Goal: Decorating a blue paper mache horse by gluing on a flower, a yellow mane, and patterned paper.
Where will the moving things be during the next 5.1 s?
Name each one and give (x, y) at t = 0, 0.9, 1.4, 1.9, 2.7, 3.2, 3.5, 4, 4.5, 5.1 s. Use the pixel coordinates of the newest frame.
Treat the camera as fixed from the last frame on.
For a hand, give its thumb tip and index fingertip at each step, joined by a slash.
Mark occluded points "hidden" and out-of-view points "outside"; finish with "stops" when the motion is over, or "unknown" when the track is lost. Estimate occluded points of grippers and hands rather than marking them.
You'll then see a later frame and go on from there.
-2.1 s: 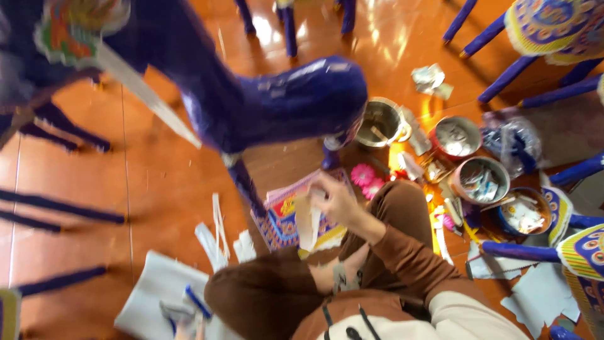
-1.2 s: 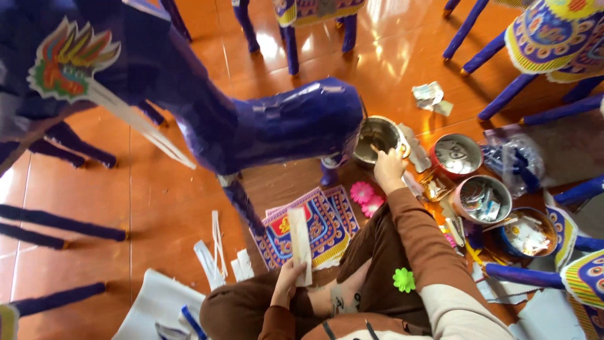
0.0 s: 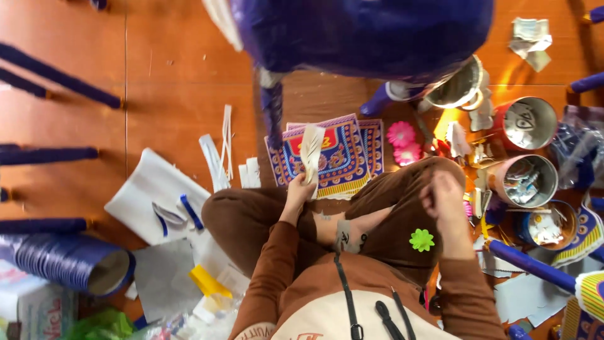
thin wooden glue brush: hidden (332, 165) (322, 142) (315, 166) (337, 191) (340, 187) (337, 192) (343, 210) (321, 179) (322, 209)
left hand: (317, 184)/(310, 174) (320, 186)/(313, 176) (319, 187)/(313, 177) (320, 184)/(314, 177) (315, 183)/(310, 173) (313, 183)/(307, 174) (314, 184)/(308, 175) (310, 184)/(305, 174) (307, 186)/(302, 173) (300, 175)/(304, 174)
right hand: (435, 176)/(427, 176) (357, 181)/(351, 175) (344, 164)/(340, 150) (344, 186)/(334, 169) (358, 208)/(355, 188) (359, 209)/(352, 188) (361, 206)/(353, 196) (367, 220)/(358, 213) (347, 194)/(336, 183) (349, 225)/(340, 211)

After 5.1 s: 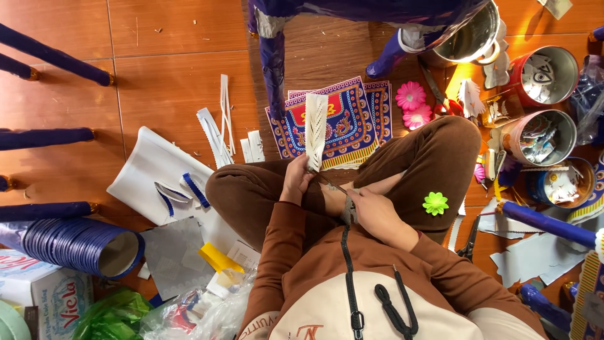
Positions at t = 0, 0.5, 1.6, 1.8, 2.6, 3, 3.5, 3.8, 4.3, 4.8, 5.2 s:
yellow paper mane strip with white backing: (315, 131) (317, 131) (325, 122) (322, 120) (323, 114) (341, 114) (352, 112) (362, 103) (372, 85) (364, 79) (340, 61)
thin wooden glue brush: (331, 184) (347, 181) (463, 51) (463, 51) (463, 51) (463, 51) (463, 51) hidden hidden hidden hidden
left hand: (305, 153)/(309, 152) (311, 160)/(308, 148) (313, 154)/(322, 145) (306, 153)/(314, 142) (271, 129)/(279, 124) (268, 124)/(263, 111) (273, 124)/(267, 117) (277, 114)/(275, 105) (267, 100)/(283, 93) (271, 102)/(268, 78) (220, 92)/(206, 57)
right hand: (357, 201)/(348, 188) (377, 203)/(367, 193) (321, 154)/(320, 151) (321, 139)/(320, 141) (382, 99)/(378, 96) (423, 92)/(415, 99) (445, 89)/(441, 76) (458, 82)/(454, 74) (466, 62)/(481, 48) (445, 74)/(464, 41) (438, 71)/(453, 27)

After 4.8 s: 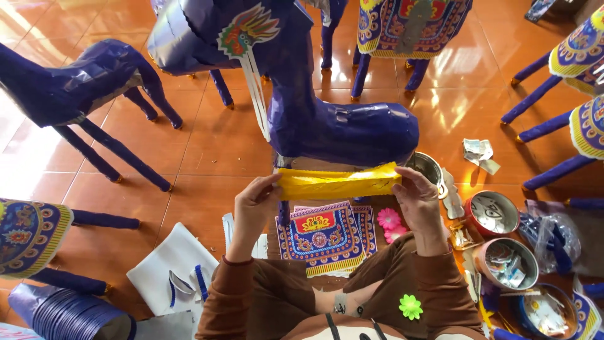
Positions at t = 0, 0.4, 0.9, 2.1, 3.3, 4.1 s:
yellow paper mane strip with white backing: (338, 182) (320, 168) (308, 122) outside outside outside
left hand: (280, 188)/(281, 175) (254, 175)/(252, 158) (226, 137)/(219, 110) outside outside outside
right hand: (391, 186)/(398, 169) (378, 181)/(382, 159) (378, 130)/(381, 98) outside outside (348, 43)/(344, 30)

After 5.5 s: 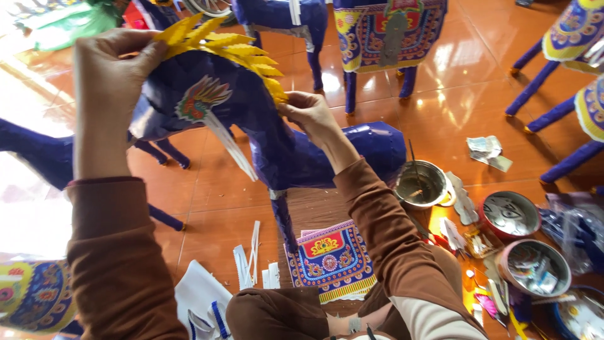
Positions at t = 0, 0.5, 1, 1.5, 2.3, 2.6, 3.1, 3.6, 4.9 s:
yellow paper mane strip with white backing: (228, 47) (219, 52) (220, 49) (229, 43) (220, 42) (218, 42) (231, 40) (225, 37) (248, 36)
left hand: (162, 45)/(159, 32) (152, 51)/(152, 44) (153, 45)/(150, 37) (165, 38)/(159, 25) (161, 40)/(157, 28) (156, 41)/(149, 27) (162, 39)/(155, 24) (158, 37)/outside (166, 43)/(160, 33)
right hand: (280, 109)/(277, 98) (282, 110)/(276, 105) (281, 114)/(281, 93) (281, 87)/(289, 56) (284, 102)/(284, 76) (280, 108)/(277, 87) (282, 110)/(281, 95) (321, 155)/(322, 138) (397, 215)/(389, 211)

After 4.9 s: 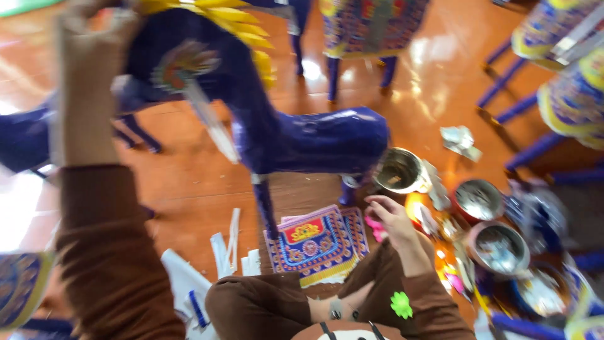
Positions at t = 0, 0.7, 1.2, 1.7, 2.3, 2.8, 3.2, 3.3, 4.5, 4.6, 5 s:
yellow paper mane strip with white backing: (226, 14) (280, 59) stops
grey scalloped paper cutout: hidden hidden hidden hidden hidden (463, 248) (463, 248) (463, 248) (511, 250) (532, 243) (502, 241)
right hand: (375, 204)/(368, 200) (378, 214)/(373, 208) (370, 232)/(372, 229) (380, 230)/(380, 235) (462, 232)/(461, 231) (461, 278)/(471, 275) (462, 301)/(471, 288) (461, 283)/(466, 276) (510, 258)/(514, 250) (530, 254)/(532, 246) (512, 255)/(512, 252)

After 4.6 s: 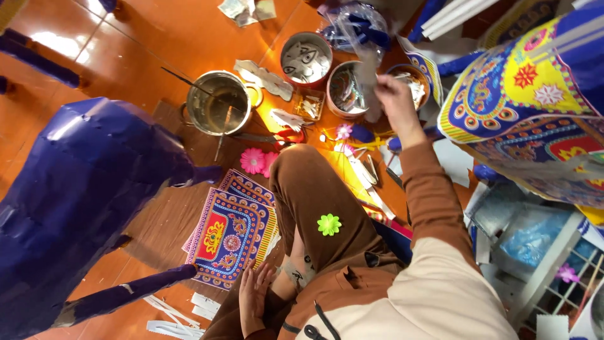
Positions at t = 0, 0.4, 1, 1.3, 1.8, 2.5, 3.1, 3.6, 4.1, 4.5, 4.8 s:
grey scalloped paper cutout: (368, 80) (354, 89) (255, 203) (243, 224) (247, 234) (231, 233) (188, 279) outside outside outside outside
red-handled scissors: (279, 138) (279, 138) (279, 138) (279, 138) (269, 138) (280, 121) (270, 250) (243, 313) outside outside outside
left hand: (248, 270)/(255, 260) (248, 274)/(253, 264) (262, 227)/(261, 214) (252, 235)/(254, 230) (245, 241)/(244, 241) (235, 241)/(230, 237) (205, 280)/(192, 276) outside outside outside outside
right hand: (374, 91)/(370, 82) (368, 93)/(366, 90) (272, 219)/(262, 202) (261, 226)/(248, 205) (279, 137)/(264, 117) (289, 130)/(283, 118) (279, 270)/(266, 262) outside/(229, 324) outside outside outside

